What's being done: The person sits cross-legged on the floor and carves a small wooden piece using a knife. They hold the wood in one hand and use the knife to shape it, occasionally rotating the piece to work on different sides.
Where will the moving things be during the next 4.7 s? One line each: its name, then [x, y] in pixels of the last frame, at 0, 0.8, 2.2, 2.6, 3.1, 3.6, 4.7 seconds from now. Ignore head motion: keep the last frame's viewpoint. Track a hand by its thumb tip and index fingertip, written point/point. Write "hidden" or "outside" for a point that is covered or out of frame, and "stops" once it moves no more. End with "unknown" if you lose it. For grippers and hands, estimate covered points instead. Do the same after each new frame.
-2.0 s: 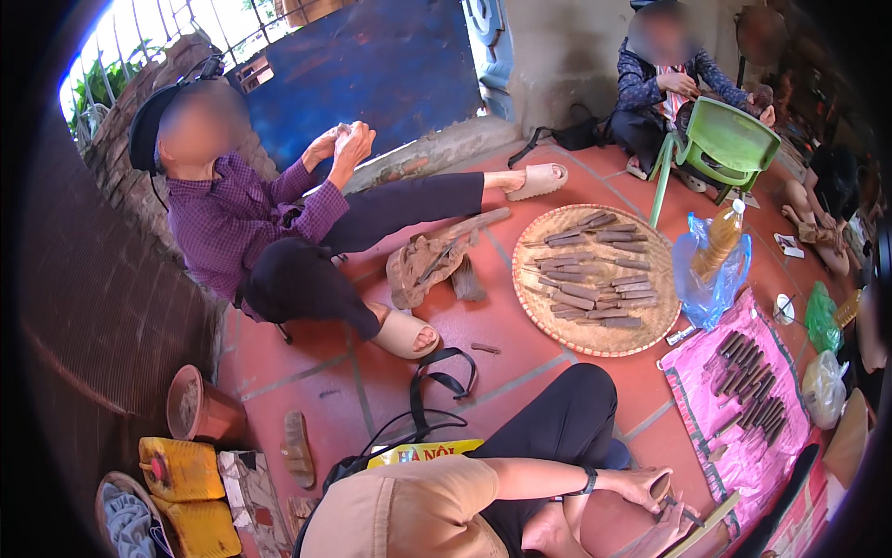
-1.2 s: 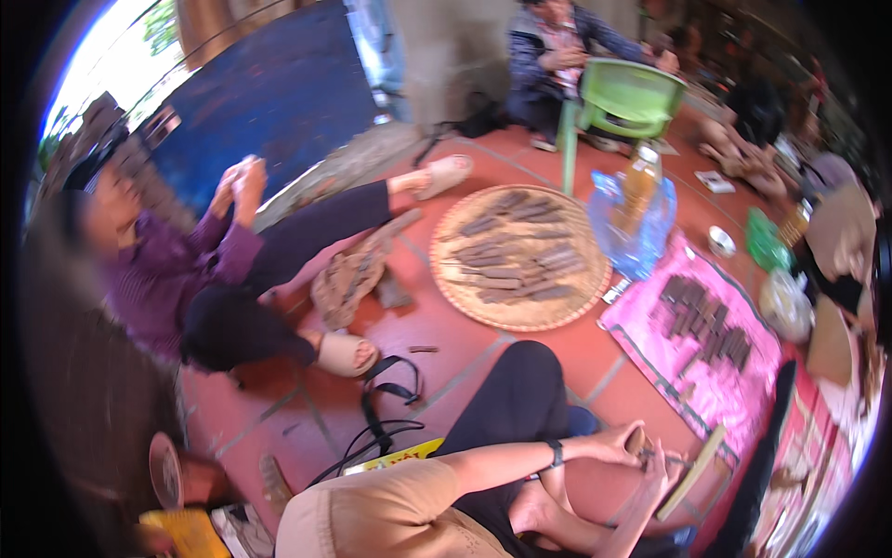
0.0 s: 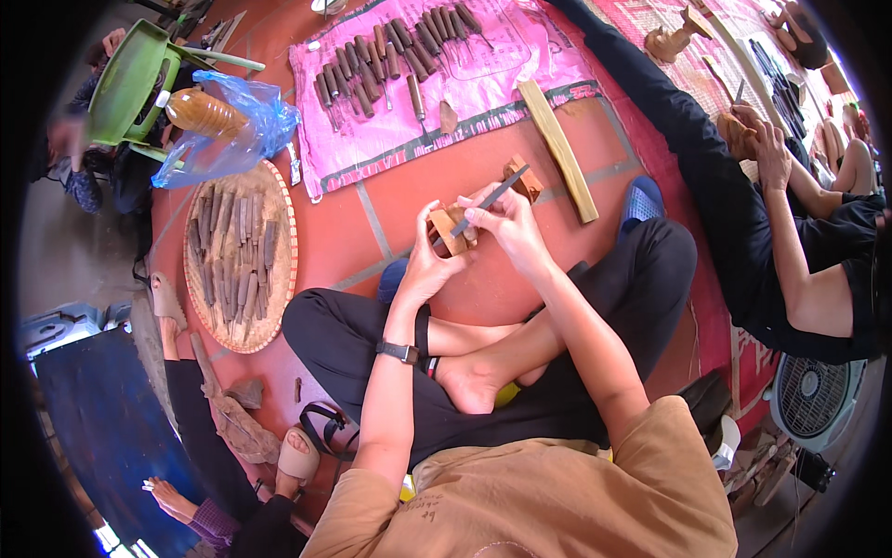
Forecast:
right hand: [467, 210]/[474, 212] [470, 205]/[475, 205] [463, 203]/[470, 205] [461, 204]/[469, 206] [466, 195]/[477, 190] [454, 200]/[462, 200] [461, 199]/[470, 196]

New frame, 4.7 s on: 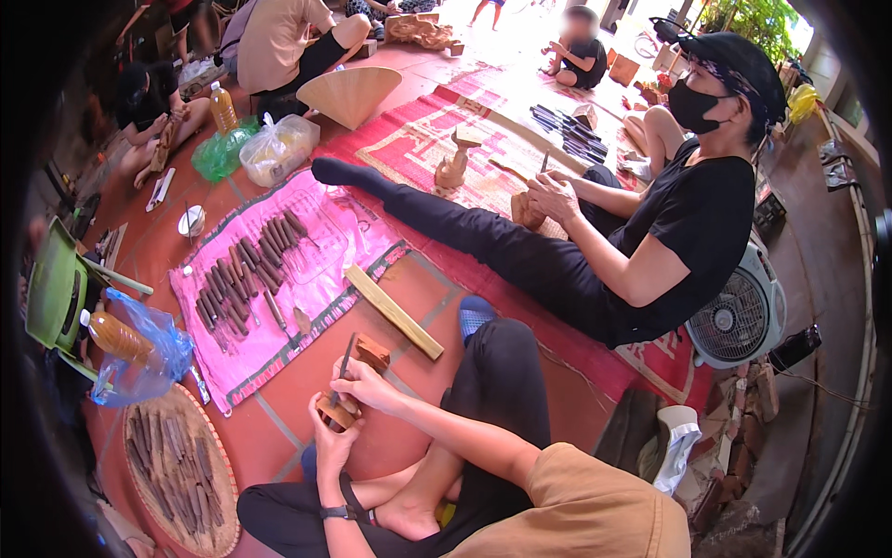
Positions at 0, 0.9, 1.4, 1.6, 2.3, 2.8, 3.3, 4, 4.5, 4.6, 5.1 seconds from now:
flat metal carving knife: [344, 364] [354, 358] [361, 346] [354, 350] [356, 354] [352, 360] [353, 369] [360, 386] [360, 375] stops
left hand: [362, 424]/[321, 393] [367, 412]/[322, 385] [371, 407]/[326, 378] [370, 405]/[325, 379] [369, 406]/[324, 379] [365, 409]/[323, 383] [363, 416]/[320, 390] [358, 415]/[317, 389] [355, 413]/[314, 387] [358, 414]/[315, 387] [214, 500]/[212, 470]
right hand: [332, 382]/[337, 377] [348, 371]/[350, 364] [351, 361]/[354, 358] [348, 365]/[351, 363] [347, 366]/[350, 363] [343, 372]/[344, 370] [342, 385]/[345, 380] [348, 396]/[351, 393] [347, 390]/[349, 387] stops

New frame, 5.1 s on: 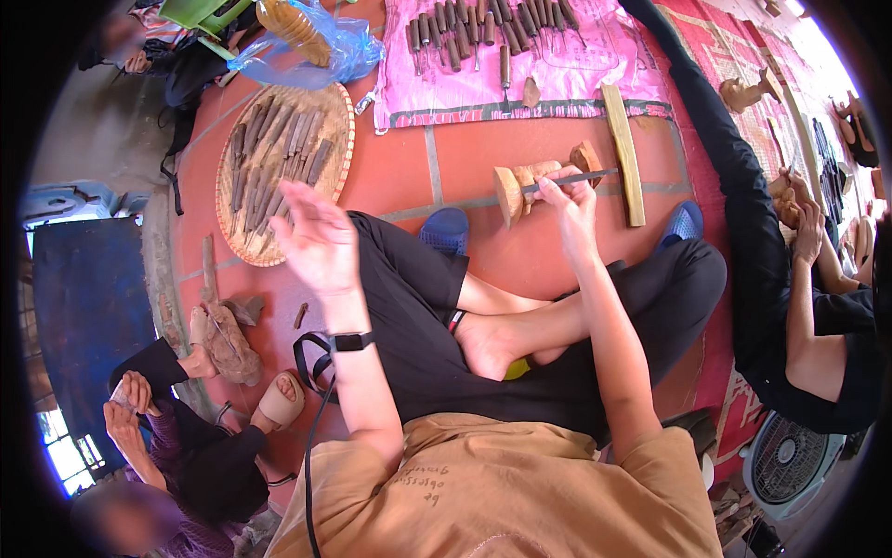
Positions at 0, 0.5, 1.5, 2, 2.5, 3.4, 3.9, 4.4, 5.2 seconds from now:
left hand: [307, 204]/[330, 171] [383, 267]/[425, 282] [400, 153]/[365, 98] [517, 211]/[495, 162] [518, 211]/[498, 165] [530, 221]/[498, 162] [526, 220]/[502, 168] [529, 222]/[503, 167] [532, 227]/[505, 168]

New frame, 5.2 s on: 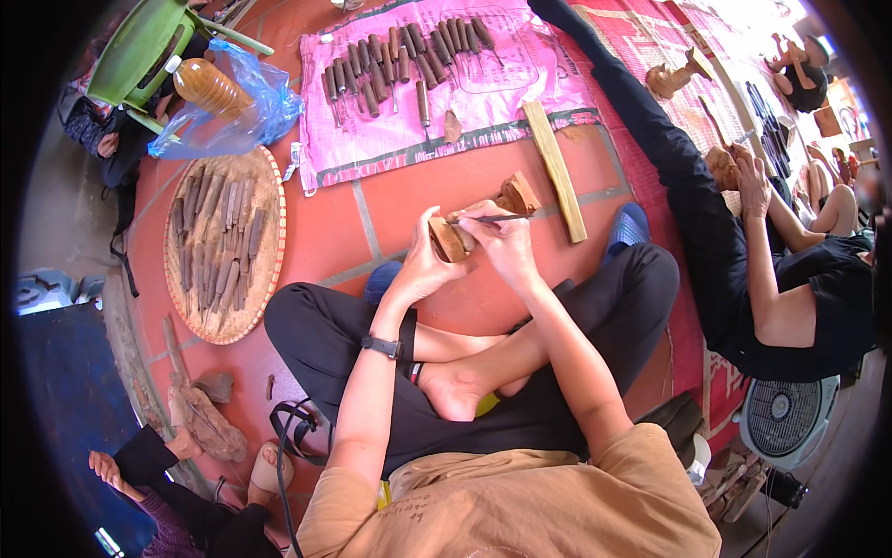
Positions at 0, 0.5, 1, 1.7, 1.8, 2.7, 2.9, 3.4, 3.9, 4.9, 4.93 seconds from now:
flat metal carving knife: [491, 219] [486, 222] [486, 223] [508, 230] [500, 233] [487, 219] [485, 224] [504, 217] [479, 225] [494, 245] [499, 241]
right hand: [464, 223]/[466, 219] [461, 221]/[459, 218] [462, 222]/[458, 217] [474, 234]/[469, 226] [472, 234]/[466, 225] [463, 222]/[461, 216] [460, 225]/[461, 219] [479, 219]/[477, 214] [463, 224]/[469, 220] [478, 240]/[485, 237] [481, 239]/[488, 236]

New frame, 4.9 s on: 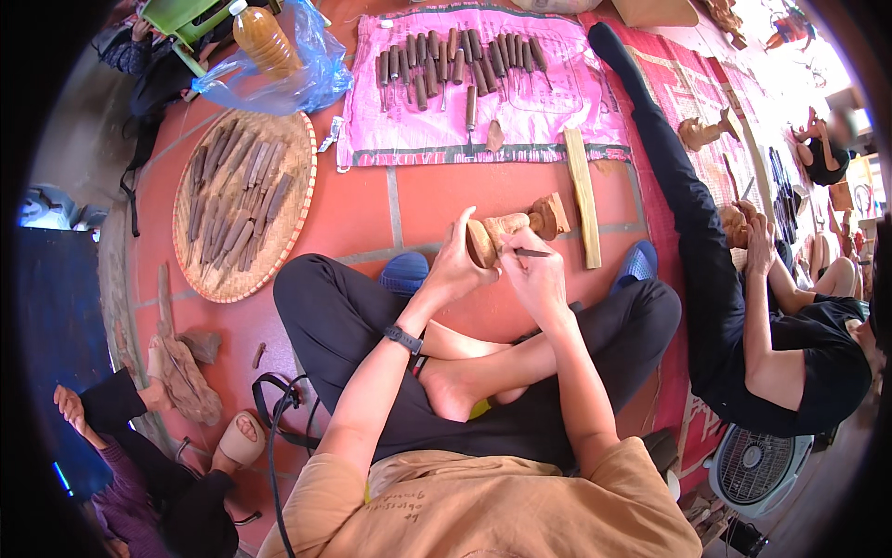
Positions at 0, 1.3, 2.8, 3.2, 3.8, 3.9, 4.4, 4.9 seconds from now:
flat metal carving knife: [525, 252] [543, 260] [501, 180] [484, 184] [494, 176] [496, 180] [491, 186] [517, 177]
right hand: [508, 247]/[516, 245] [522, 251]/[523, 248] [490, 201]/[492, 202] [484, 205]/[493, 204] [487, 197]/[494, 196] [486, 203]/[489, 205] [484, 206]/[487, 202] [505, 186]/[502, 188]

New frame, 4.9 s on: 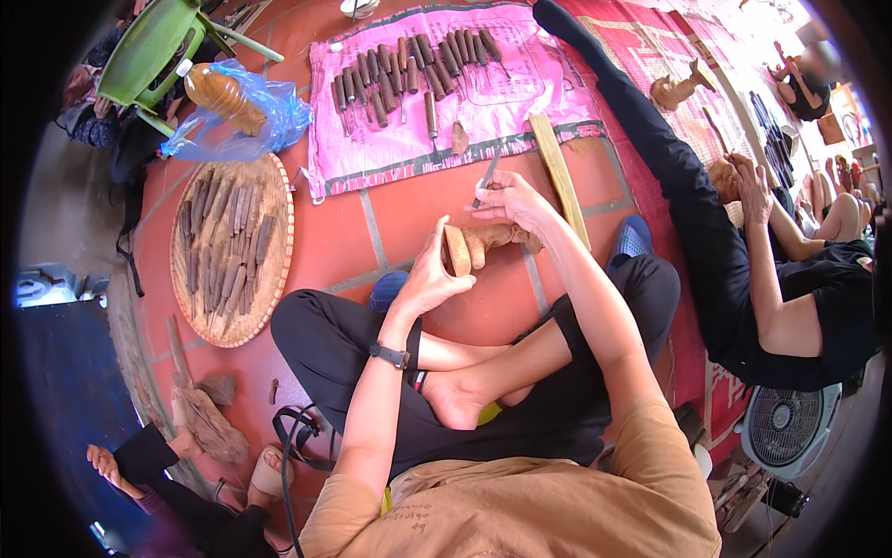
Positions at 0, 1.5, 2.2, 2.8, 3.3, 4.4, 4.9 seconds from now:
small carved wooden figurine: [492, 241] [491, 240] [487, 237] [441, 199] [440, 200] [474, 227] [467, 227]
flat metal carving knife: [488, 176] [474, 183] [505, 153] [488, 178] [467, 174] [472, 187] [483, 172]
left hand: [472, 279]/[444, 217] [473, 279]/[445, 216] [470, 274]/[441, 214] [437, 235]/[393, 202] [430, 241]/[395, 202] [456, 255]/[427, 211] [457, 252]/[426, 208]
right hand: [477, 188]/[476, 189] [465, 205]/[465, 207] [490, 165]/[488, 164] [481, 179]/[474, 179] [466, 215]/[469, 218] [459, 223]/[467, 214] [474, 192]/[476, 198]

